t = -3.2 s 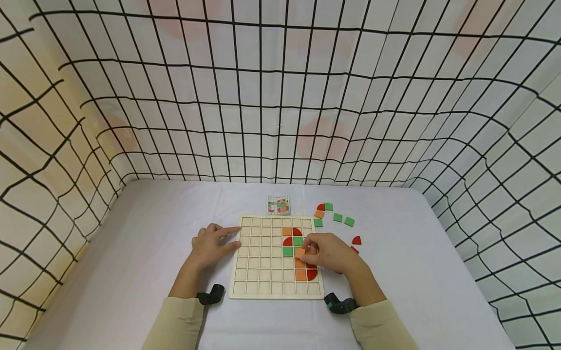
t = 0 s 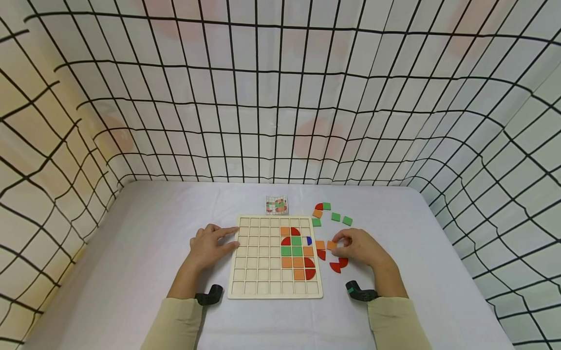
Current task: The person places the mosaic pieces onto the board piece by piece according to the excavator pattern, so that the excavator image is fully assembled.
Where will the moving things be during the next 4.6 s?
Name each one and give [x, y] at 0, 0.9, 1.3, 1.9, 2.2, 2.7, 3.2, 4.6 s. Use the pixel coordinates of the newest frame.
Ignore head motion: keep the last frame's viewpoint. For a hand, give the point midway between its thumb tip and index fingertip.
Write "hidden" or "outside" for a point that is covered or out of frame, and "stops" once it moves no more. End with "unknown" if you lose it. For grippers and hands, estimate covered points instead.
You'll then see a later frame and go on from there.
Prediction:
orange square tile: [331, 245] [333, 245] [330, 241] [311, 250] [304, 255] [292, 266] [287, 273] [287, 275]
right hand: [336, 247] [338, 247] [334, 243] [316, 252] [309, 258] [297, 268] [293, 274] [337, 241]

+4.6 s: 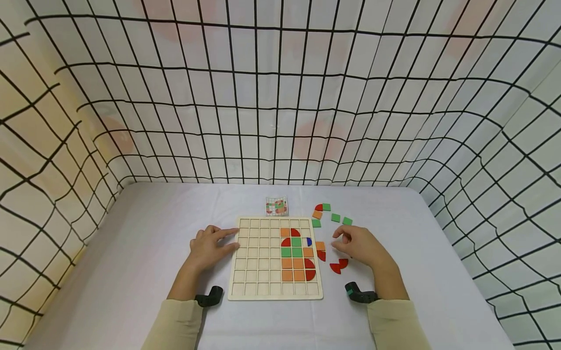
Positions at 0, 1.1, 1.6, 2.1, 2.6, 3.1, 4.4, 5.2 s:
red quarter-circle tile: hidden [354, 237] [348, 236] [332, 235] [304, 243] [283, 256] [276, 264] [276, 264]
right hand: [336, 242] [360, 238] [353, 237] [336, 237] [308, 247] [289, 259] [286, 260] [328, 254]

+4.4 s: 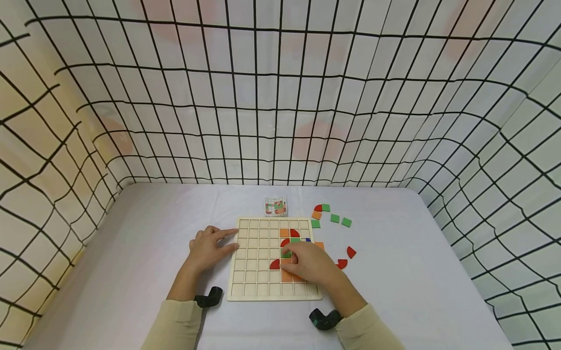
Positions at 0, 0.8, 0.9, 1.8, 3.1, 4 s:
red quarter-circle tile: [320, 256] [320, 256] [321, 255] [320, 250] [288, 262] [275, 276]
right hand: [285, 260] [327, 254] [328, 257] [325, 252] [296, 264] [282, 276]

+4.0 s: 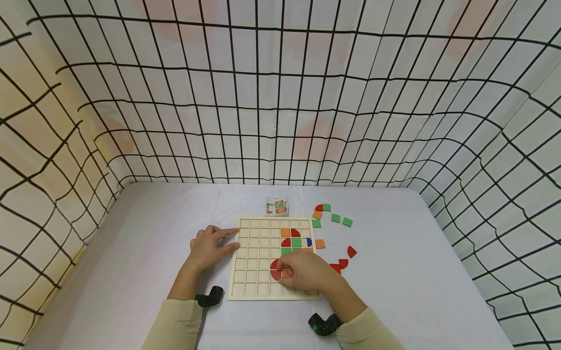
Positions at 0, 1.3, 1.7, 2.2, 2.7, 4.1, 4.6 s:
green square tile: [348, 222] [348, 222] [348, 222] [348, 222] [347, 222] [343, 223] [329, 224]
right hand: [283, 276] [282, 275] [289, 265] [322, 237] [349, 226] [350, 225] [335, 226]

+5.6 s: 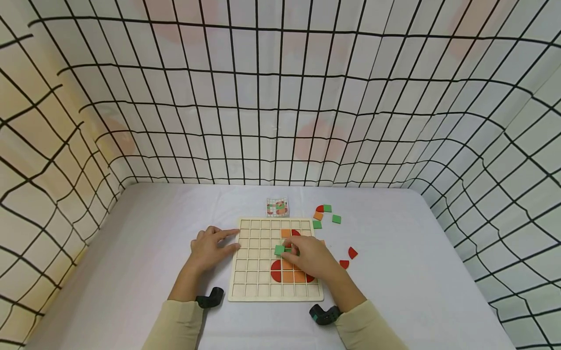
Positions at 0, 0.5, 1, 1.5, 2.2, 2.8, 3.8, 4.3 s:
right hand: [286, 252] [282, 255] [280, 254] [278, 253] [302, 236] [331, 226] [325, 227] [325, 228]

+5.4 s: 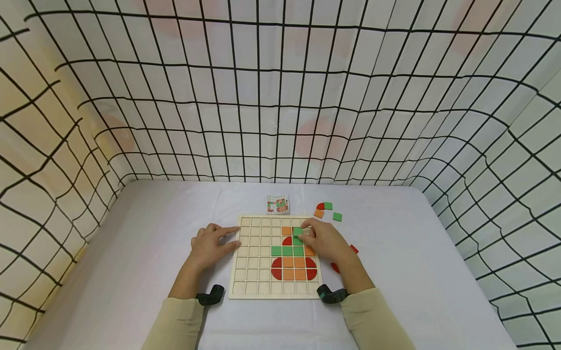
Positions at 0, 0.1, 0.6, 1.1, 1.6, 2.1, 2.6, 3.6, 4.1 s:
green square tile: [298, 231] [295, 232] [282, 241] [276, 240] stops
green square tile: [329, 206] [329, 206] [329, 206] [329, 206] [329, 206] [329, 206] [329, 205] [328, 212] [330, 219]
red quarter-circle tile: [321, 206] [321, 206] [321, 206] [321, 206] [321, 206] [321, 206] [321, 206] [319, 213] [321, 221]
orange square tile: [319, 213] [319, 213] [319, 213] [319, 213] [319, 213] [319, 213] [319, 213] [318, 220] [319, 227]
right hand: [303, 233] [300, 234] [287, 240] [282, 241] [282, 240] [309, 221] [327, 206] [325, 213] [327, 221]

